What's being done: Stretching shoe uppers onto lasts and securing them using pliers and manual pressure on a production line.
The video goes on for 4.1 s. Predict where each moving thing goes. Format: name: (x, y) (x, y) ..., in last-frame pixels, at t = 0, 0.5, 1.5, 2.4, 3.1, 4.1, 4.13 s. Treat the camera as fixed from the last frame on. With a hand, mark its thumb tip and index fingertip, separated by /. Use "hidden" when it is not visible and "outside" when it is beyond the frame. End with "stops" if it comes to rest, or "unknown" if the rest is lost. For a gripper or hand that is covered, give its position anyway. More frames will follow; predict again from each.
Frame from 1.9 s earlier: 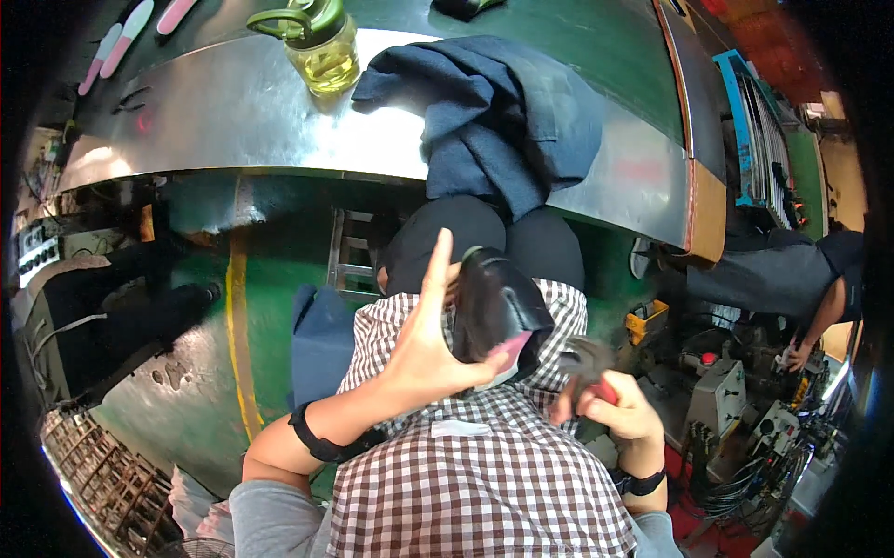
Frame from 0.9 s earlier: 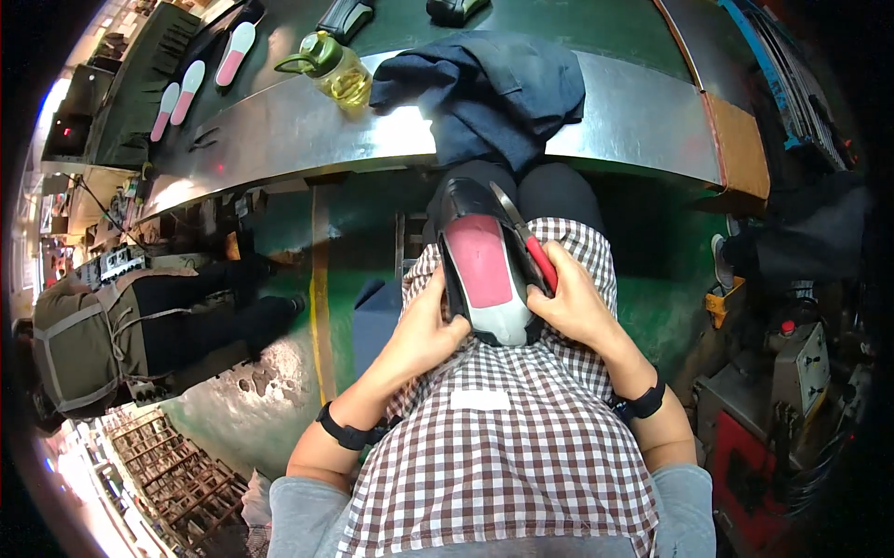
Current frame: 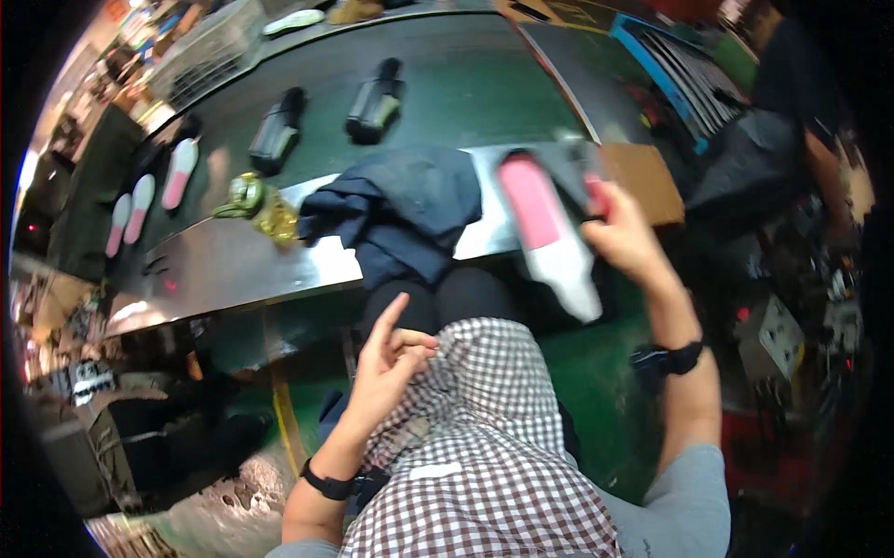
red-handled lasting pliers: (588, 179) (657, 143) (583, 233) (466, 318) (477, 321) (476, 310) (476, 304)
black shoe on last with pink-white insole: (548, 234) (640, 170) (634, 168) (634, 168) (634, 168) hidden hidden
black shoe on last with pink-white insole: (374, 102) (374, 102) (400, 125) (433, 354) (437, 357) stops
left hand: (419, 349)/(402, 297) (367, 169)/(336, 132) (365, 110)/(401, 138) (438, 372)/(402, 338) (415, 383)/(399, 338) (419, 373)/(399, 315) (421, 365)/(398, 308)
right hand: (592, 225)/(595, 209) (662, 162)/(667, 157) (566, 259)/(580, 255) (443, 376)/(478, 346) (476, 367)/(490, 344) (469, 355)/(482, 331) (467, 350)/(480, 325)

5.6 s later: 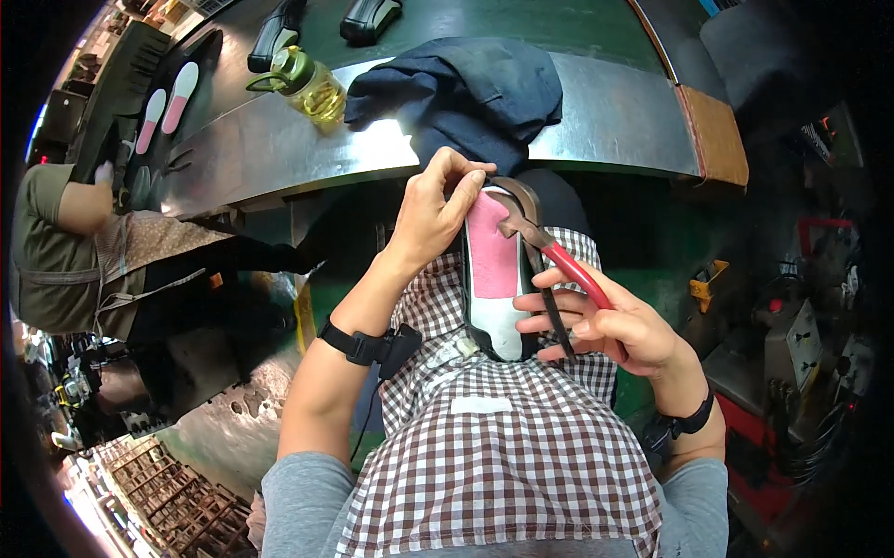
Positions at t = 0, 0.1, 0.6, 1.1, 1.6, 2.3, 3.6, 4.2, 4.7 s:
red-handled lasting pliers: (542, 244) (540, 245) (566, 251) (559, 261) (555, 263) (563, 329) (583, 314) (593, 264) (503, 277)
black shoe on last with pink-white insole: (496, 272) (497, 273) (501, 280) (502, 289) (506, 269) (494, 276) (507, 284) (448, 265) (473, 372)
left hand: (478, 170)/(470, 180) (480, 172)/(471, 183) (493, 186)/(481, 191) (500, 198)/(486, 194) (513, 259)/(471, 170) (519, 327)/(416, 200) (511, 318)/(399, 219) (468, 291)/(414, 217) (473, 424)/(409, 282)
right hand: (578, 324)/(541, 275) (577, 322)/(537, 277) (604, 338)/(564, 282) (582, 332)/(553, 295) (548, 309)/(551, 302) (555, 362)/(545, 338) (550, 353)/(553, 335) (586, 309)/(574, 320) (513, 326)/(491, 293)

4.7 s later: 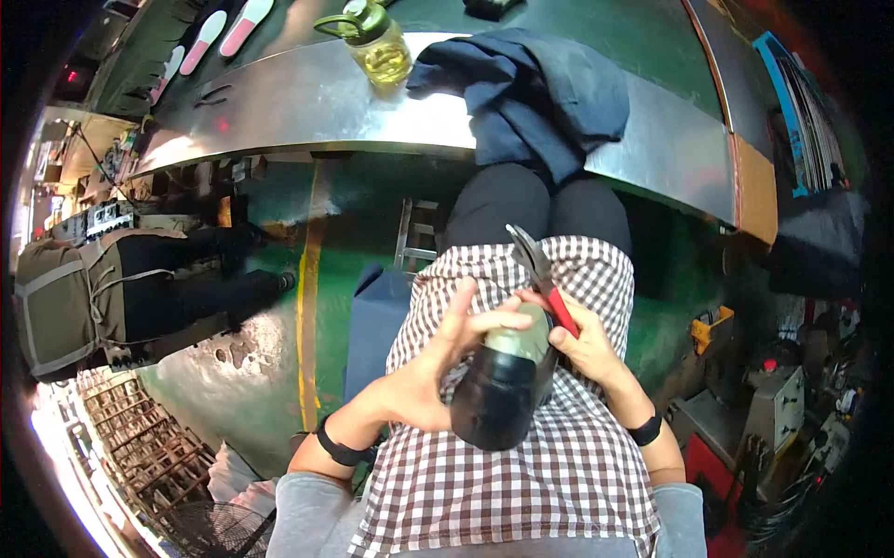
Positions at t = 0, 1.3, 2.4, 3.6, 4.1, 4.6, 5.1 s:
red-handled lasting pliers: (545, 285) (564, 229) (532, 237) (498, 285) (469, 329) (545, 227) (569, 210)
black shoe on last with pink-white insole: (503, 377) (483, 325) (495, 278) (482, 356) (483, 373) (493, 303) (523, 268)
left hand: (494, 430)/(467, 275) (503, 380)/(467, 255) (505, 307)/(476, 199) (496, 434)/(473, 278) (505, 414)/(507, 331) (470, 249)/(486, 222) (540, 275)/(492, 181)
right hand: (548, 336)/(527, 297) (540, 295)/(541, 260) (534, 303)/(532, 263) (523, 364)/(525, 321) (527, 374)/(528, 332) (539, 311)/(545, 264) (556, 258)/(563, 248)

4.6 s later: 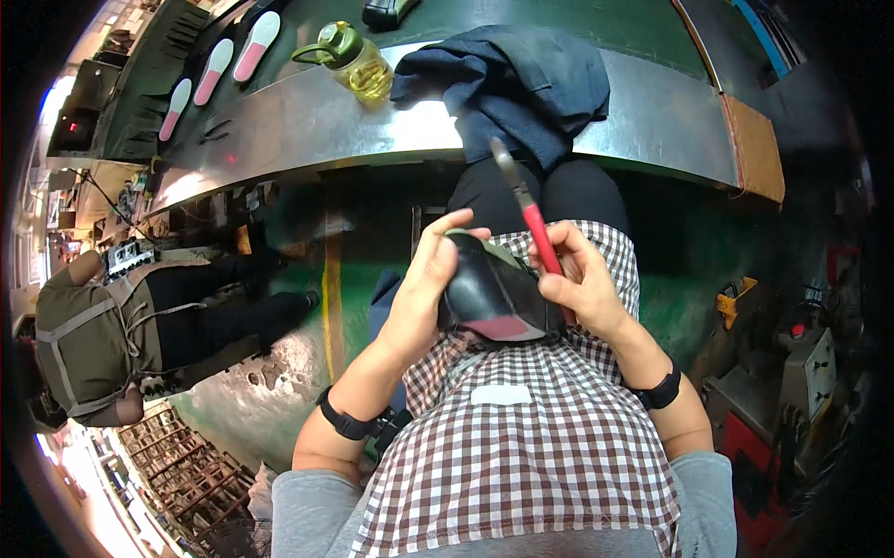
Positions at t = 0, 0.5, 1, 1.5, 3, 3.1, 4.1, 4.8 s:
red-handled lasting pliers: (528, 209) (555, 191) (543, 172) (625, 145) (781, 159) (776, 159) (551, 214) (592, 162)
black shoe on last with pink-white insole: (496, 293) (524, 256) (513, 254) (562, 225) (738, 126) stops
black shoe on last with pink-white insole: (388, 13) (388, 13) (388, 13) (388, 13) outside outside (507, 290) (541, 238)
left hand: (451, 238)/(471, 213) (533, 258)/(473, 173) (480, 277)/(468, 183) (558, 263)/(525, 133) outside outside (491, 298)/(475, 288) (533, 221)/(513, 158)
right hand: (531, 291)/(535, 246) (548, 239)/(556, 229) (540, 225)/(550, 207) (614, 207)/(626, 194) (764, 156)/(770, 153) (754, 156)/(763, 153) (546, 257)/(561, 259) (575, 211)/(578, 185)

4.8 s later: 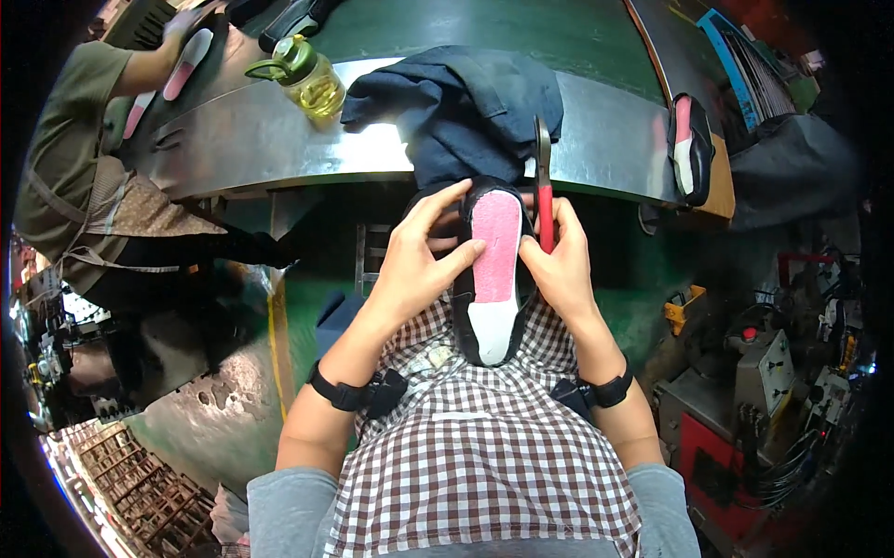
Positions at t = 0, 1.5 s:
red-handled lasting pliers: (543, 188) (459, 170)
left hand: (484, 248)/(466, 185) (447, 192)/(444, 181)
right hand: (525, 236)/(528, 211) (497, 188)/(504, 163)

